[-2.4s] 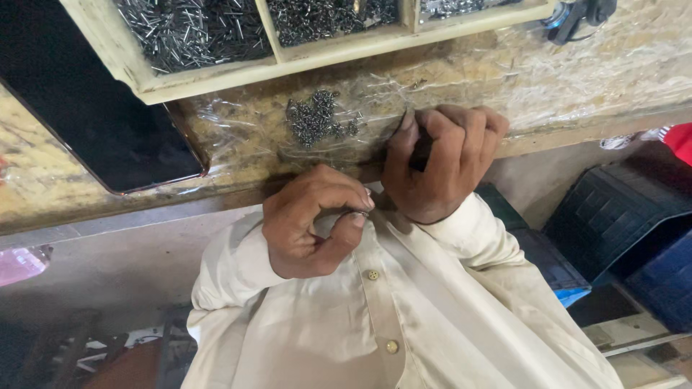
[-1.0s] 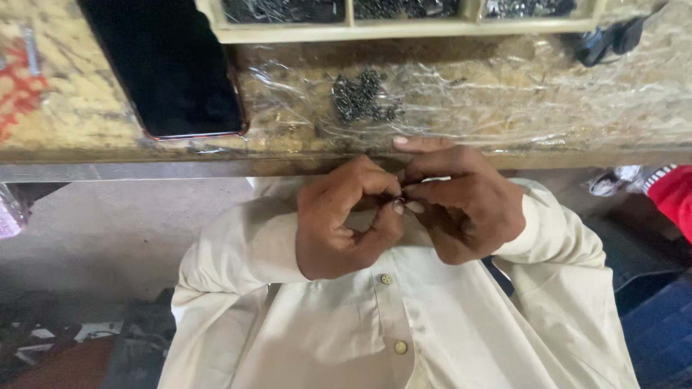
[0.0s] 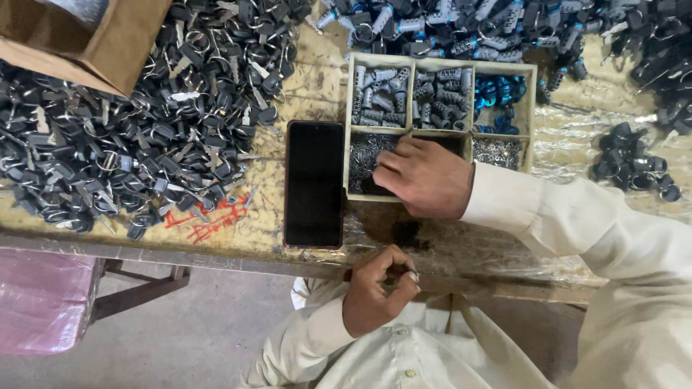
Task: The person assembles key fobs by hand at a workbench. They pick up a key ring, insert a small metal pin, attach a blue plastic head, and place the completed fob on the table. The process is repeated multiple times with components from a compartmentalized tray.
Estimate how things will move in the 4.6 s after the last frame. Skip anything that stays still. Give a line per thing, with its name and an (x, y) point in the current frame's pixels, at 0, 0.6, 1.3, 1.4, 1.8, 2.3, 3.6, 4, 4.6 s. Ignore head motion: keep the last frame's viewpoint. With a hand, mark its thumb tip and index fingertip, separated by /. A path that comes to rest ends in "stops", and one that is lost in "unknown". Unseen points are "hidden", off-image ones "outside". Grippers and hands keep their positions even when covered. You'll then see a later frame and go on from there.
small metal lock wafer stack: (415, 278) (416, 266) (409, 278) (409, 283) (427, 302) (430, 308) (421, 292) (423, 291) (424, 315)
thin metal pin: hidden hidden hidden (476, 272) (437, 300) (446, 303) hidden hidden hidden
grey lock cylinder: hidden hidden hidden hidden hidden hidden hidden (438, 147) (441, 321)
left hand: (412, 278)/(409, 274) (416, 267)/(414, 265) (409, 278)/(410, 275) (409, 283)/(411, 279) (418, 298)/(421, 294) (422, 307)/(424, 301) (414, 293)/(416, 287) (416, 296)/(418, 289) (417, 320)/(418, 317)
right hand: (403, 190)/(392, 178) (405, 179)/(395, 171) (450, 234)/(450, 230) (465, 266)/(467, 261) (423, 309)/(440, 302) (432, 302)/(450, 302) unknown

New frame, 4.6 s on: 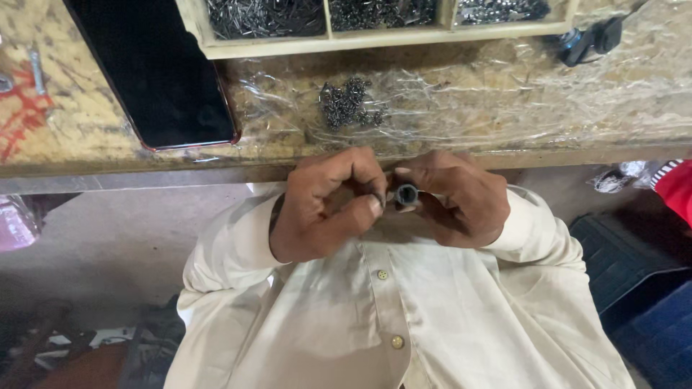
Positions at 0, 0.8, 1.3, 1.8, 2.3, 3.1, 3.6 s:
grey lock cylinder: (407, 196) (415, 189) (405, 189) (396, 189) (387, 189) (389, 227) (367, 199)
blue plastic cap: hidden hidden hidden hidden (397, 182) (404, 231) (376, 202)
left hand: (373, 208)/(375, 203) (394, 209)/(390, 192) (384, 196)/(389, 191) (372, 191)/(378, 185) (360, 183)/(369, 170) (398, 242)/(407, 219) (373, 208)/(376, 182)
right hand: (411, 192)/(409, 173) (425, 181)/(431, 172) unknown

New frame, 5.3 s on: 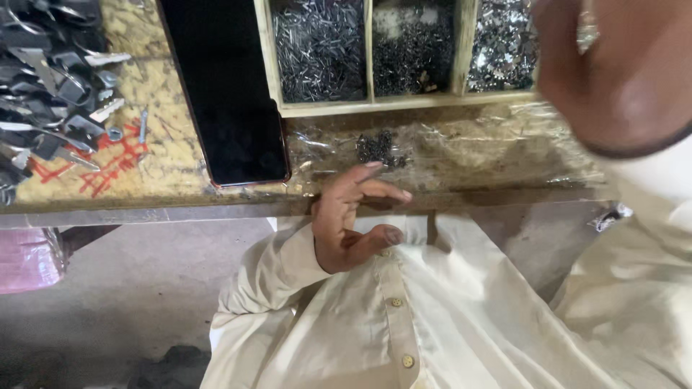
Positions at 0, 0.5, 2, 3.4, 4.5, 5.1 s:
small metal lock wafer stack: hidden hidden (387, 250) (417, 229) (400, 206) (395, 197)
left hand: (399, 236)/(369, 164) (401, 226)/(380, 177) (392, 254)/(390, 241) (409, 233)/(406, 227) (391, 207)/(393, 199) (387, 196)/(385, 191)

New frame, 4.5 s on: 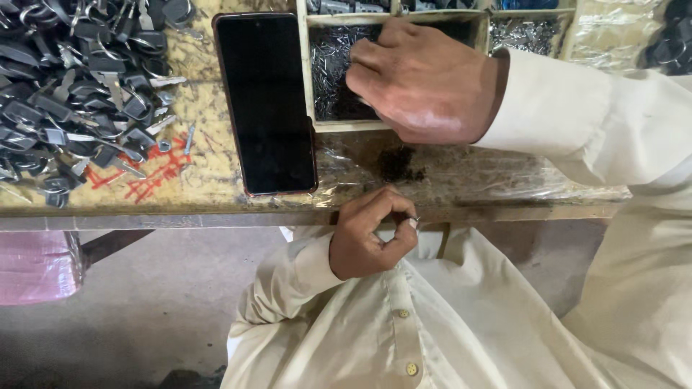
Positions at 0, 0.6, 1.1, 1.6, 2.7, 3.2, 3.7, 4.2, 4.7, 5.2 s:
small metal lock wafer stack: (415, 220) (410, 212) (408, 223) (424, 230) (424, 232) (403, 223) (399, 219) (412, 252) (423, 253) hidden
grey lock cylinder: hidden hidden hidden hidden hidden hidden (419, 34) (430, 239) (429, 259) (434, 236)
left hand: (405, 222)/(408, 214) (401, 212)/(400, 207) (395, 219)/(399, 212) (417, 231)/(418, 231) (413, 235)/(416, 231) (395, 223)/(402, 215) (392, 221)/(397, 214) (401, 245)/(405, 243) (416, 260)/(411, 252) (426, 238)/(427, 224)
right hand: (378, 108)/(362, 85) (375, 91)/(373, 82) (459, 223)/(460, 220) (424, 229)/(441, 225) (422, 252)/(442, 226) (452, 184)/(461, 156) (449, 51)/(437, 47) (440, 239)/(441, 216) (441, 253)/(440, 236) (454, 238)/(456, 226)

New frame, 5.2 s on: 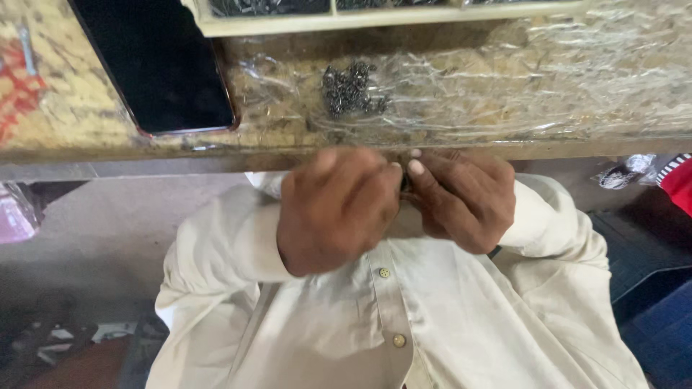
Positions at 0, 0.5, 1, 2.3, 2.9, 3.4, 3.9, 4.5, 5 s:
grey lock cylinder: (405, 178) hidden hidden (390, 217) (370, 196) (369, 183) (462, 111) outside hidden
blue plastic cap: hidden hidden hidden (407, 226) (377, 198) (374, 184) hidden hidden hidden
black-headed keys on a ring: hidden hidden hidden hidden outside (523, 126) (411, 185) (502, 119) (660, 5)
left hand: (394, 182)/(394, 166) (392, 202)/(396, 196) (388, 188)/(392, 179) (400, 226)/(408, 201) (382, 206)/(390, 186) (375, 187)/(380, 163) (366, 189)/(377, 168) (394, 202)/(383, 140) (391, 217)/(388, 170)
right hand: (430, 178)/(432, 166) outside outside (402, 215)/(417, 206) (572, 76)/(592, 24) (544, 124)/(550, 110) (443, 204)/(435, 186) (578, 28)/outside (513, 138)/(505, 146)

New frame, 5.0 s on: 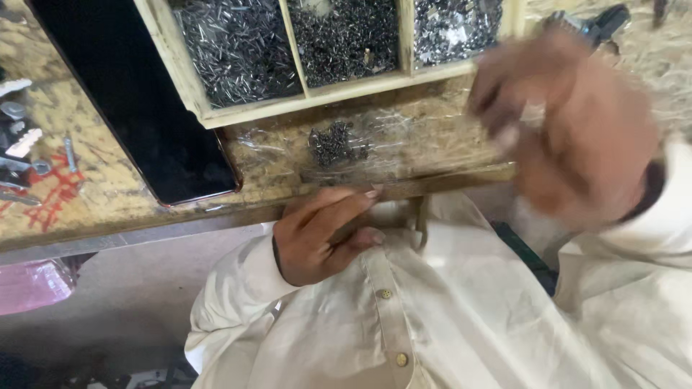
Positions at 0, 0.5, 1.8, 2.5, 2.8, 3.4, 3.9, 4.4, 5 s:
small metal lock wafer stack: hidden hidden (342, 244) (374, 222) (367, 229) (367, 228) (392, 223) (396, 225) (380, 198)
left hand: (391, 245)/(382, 203) (340, 230)/(355, 233) (332, 243)/(338, 240) (370, 220)/(372, 212) (360, 225)/(367, 221) (366, 224)/(371, 218) (384, 230)/(380, 219) (385, 233)/(384, 226) (376, 208)/(372, 198)
right hand: (493, 160)/(484, 170) (452, 161)/(470, 127) (449, 152)/(459, 145) (458, 139)/(449, 126) (470, 139)/(478, 134) (472, 159)/(475, 149) (413, 216)/(412, 209) (418, 213)/(417, 208) (338, 97)/(312, 83)

